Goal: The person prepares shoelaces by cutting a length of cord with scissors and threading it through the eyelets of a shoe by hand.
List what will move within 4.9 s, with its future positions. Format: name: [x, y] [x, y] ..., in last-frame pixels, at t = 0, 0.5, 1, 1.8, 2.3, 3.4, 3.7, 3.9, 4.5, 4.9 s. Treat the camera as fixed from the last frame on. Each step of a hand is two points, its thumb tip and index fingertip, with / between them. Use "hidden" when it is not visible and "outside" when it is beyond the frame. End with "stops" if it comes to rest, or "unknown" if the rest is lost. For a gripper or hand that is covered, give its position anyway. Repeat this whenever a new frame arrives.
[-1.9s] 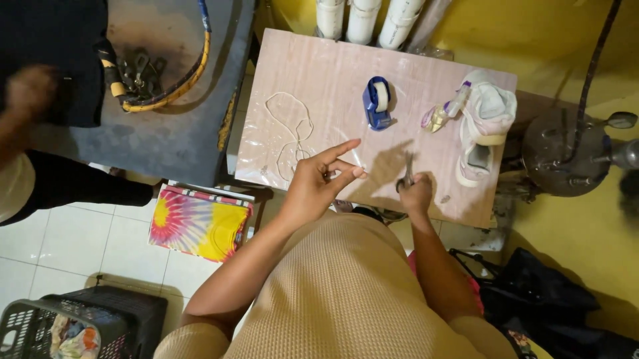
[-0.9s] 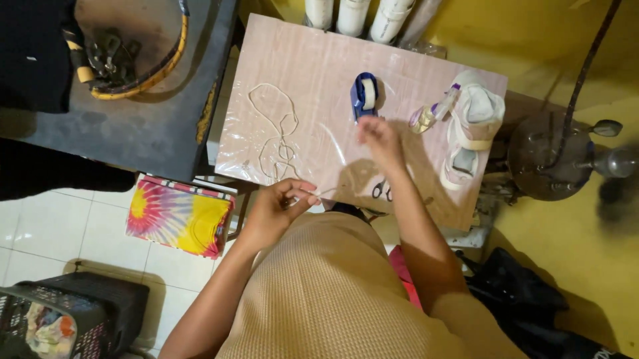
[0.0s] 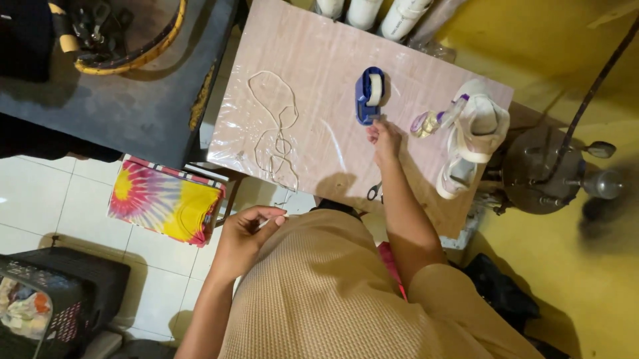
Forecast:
cream shoelace: [283, 207] [284, 190] [319, 204] [305, 225] [307, 230] [298, 243] [307, 234] [312, 236] [309, 236] [301, 231]
small piece of clear tape: [376, 120] [359, 122] [326, 201] [310, 225] [310, 231] [301, 242] [309, 235] [313, 235] [311, 235] [305, 230]
left hand: [284, 219]/[285, 210] [286, 192]/[281, 182] [316, 201]/[319, 197] [304, 228]/[307, 226] [295, 242]/[290, 241] [285, 250]/[296, 244] [292, 237]/[295, 231] [294, 234]/[301, 238] [296, 241]/[304, 246] [292, 233]/[297, 237]
right hand: [373, 119]/[376, 122] [360, 129]/[363, 124] [319, 214]/[330, 185] [308, 226]/[315, 214] [322, 226]/[328, 219] [303, 240]/[309, 232] [315, 231]/[320, 225] [315, 234]/[322, 223] [312, 232]/[316, 229] [311, 224]/[314, 220]

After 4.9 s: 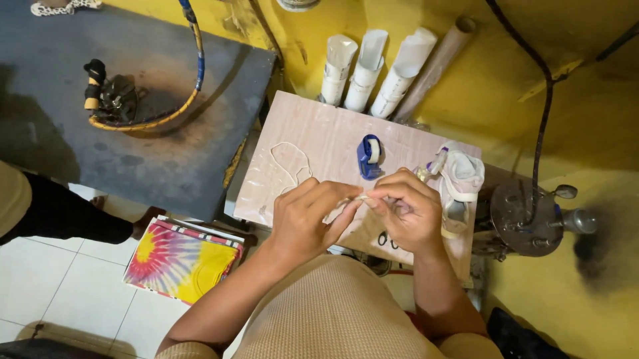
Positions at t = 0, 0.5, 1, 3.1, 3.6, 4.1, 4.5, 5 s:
cream shoelace: [360, 198] [365, 203] [362, 195] hidden hidden outside outside outside
left hand: [356, 197]/[361, 198] [360, 200]/[368, 205] [359, 200]/[364, 191] [240, 199]/[238, 191] [225, 250]/[203, 233] outside outside outside

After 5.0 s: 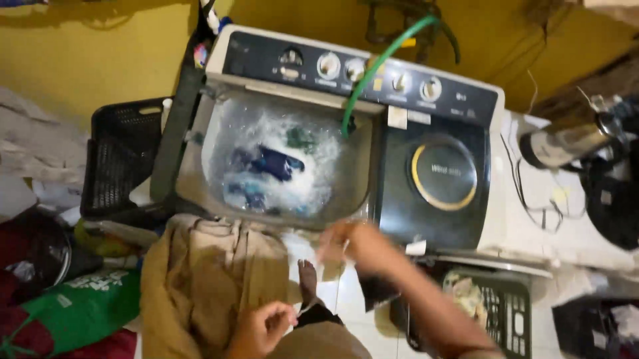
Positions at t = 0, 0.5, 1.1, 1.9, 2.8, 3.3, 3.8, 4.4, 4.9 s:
cream shoelace: [302, 311] hidden hidden hidden outside outside outside outside outside
left hand: [291, 316]/[292, 323] [260, 225]/[192, 173] [228, 202]/[201, 172] [260, 330]/[263, 322] outside outside outside outside outside
right hand: [325, 247]/[324, 243] [402, 41]/[399, 50] [420, 63]/[442, 86] [417, 73]/[407, 84] outside outside outside outside outside

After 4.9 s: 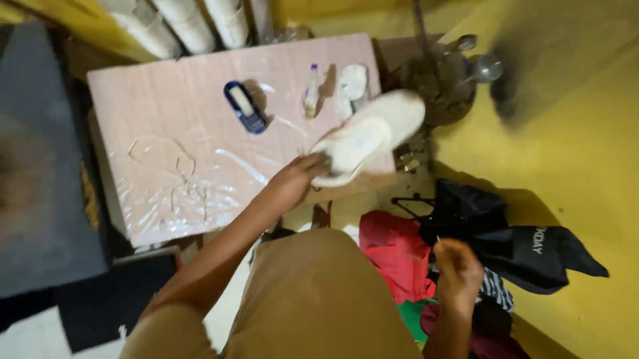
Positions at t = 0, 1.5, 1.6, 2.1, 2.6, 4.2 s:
cream shoelace: [439, 242] [273, 210] [271, 211] [279, 209] [222, 209] [258, 220]
white sneaker: [367, 138] [263, 194] [263, 193] [259, 194] [241, 200] [241, 200]
left hand: [315, 175]/[334, 167] [275, 210]/[276, 204] [275, 209]/[278, 204] [277, 207]/[277, 205] [148, 225]/[148, 216] [154, 194]/[150, 190]
right hand: [438, 246]/[440, 243] [278, 210]/[278, 210] [277, 210]/[276, 210] [276, 215]/[280, 206] [277, 211]/[283, 204] unknown

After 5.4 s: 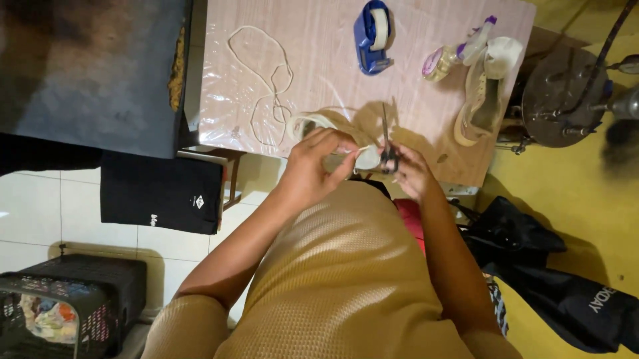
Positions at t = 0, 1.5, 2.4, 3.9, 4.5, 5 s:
black-handled scissors: [387, 145] [411, 159] [408, 125] stops
cream shoelace: [357, 151] [367, 149] [318, 127] [345, 129] [348, 129] [351, 125]
left hand: [355, 153]/[357, 151] [378, 151]/[382, 148] [301, 128]/[295, 116] [351, 140]/[342, 141] stops
right hand: [385, 162]/[386, 151] [396, 176]/[403, 158] [379, 145]/[380, 136] [359, 138]/[362, 137] [358, 139]/[355, 134] [376, 136]/[374, 133]

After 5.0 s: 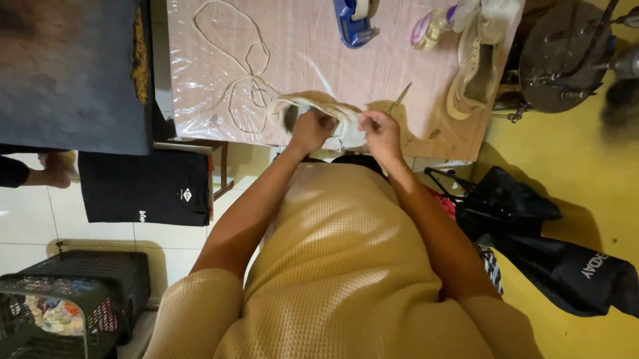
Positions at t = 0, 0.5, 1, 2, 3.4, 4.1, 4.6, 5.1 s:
black-handled scissors: [396, 103] [396, 103] [387, 112] [412, 185] [402, 184] [402, 191] [418, 138] [406, 157]
cream shoelace: [334, 110] [363, 119] [374, 147] [389, 176] [380, 160] [380, 164] [379, 170] [369, 125]
white sneaker: [319, 119] [324, 137] stops
left hand: [332, 124]/[331, 124] [367, 120]/[372, 113] [389, 158]/[388, 144] [410, 183]/[403, 161] [386, 176]/[382, 155] [387, 173]/[382, 154] [386, 171]/[396, 160] [374, 131]/[374, 118]
right hand: [361, 120]/[359, 117] [376, 116]/[374, 117] [376, 126]/[392, 119] [382, 220]/[412, 187] [372, 214]/[399, 185] [380, 206]/[406, 184] [396, 142]/[411, 142] [386, 116]/[384, 101]

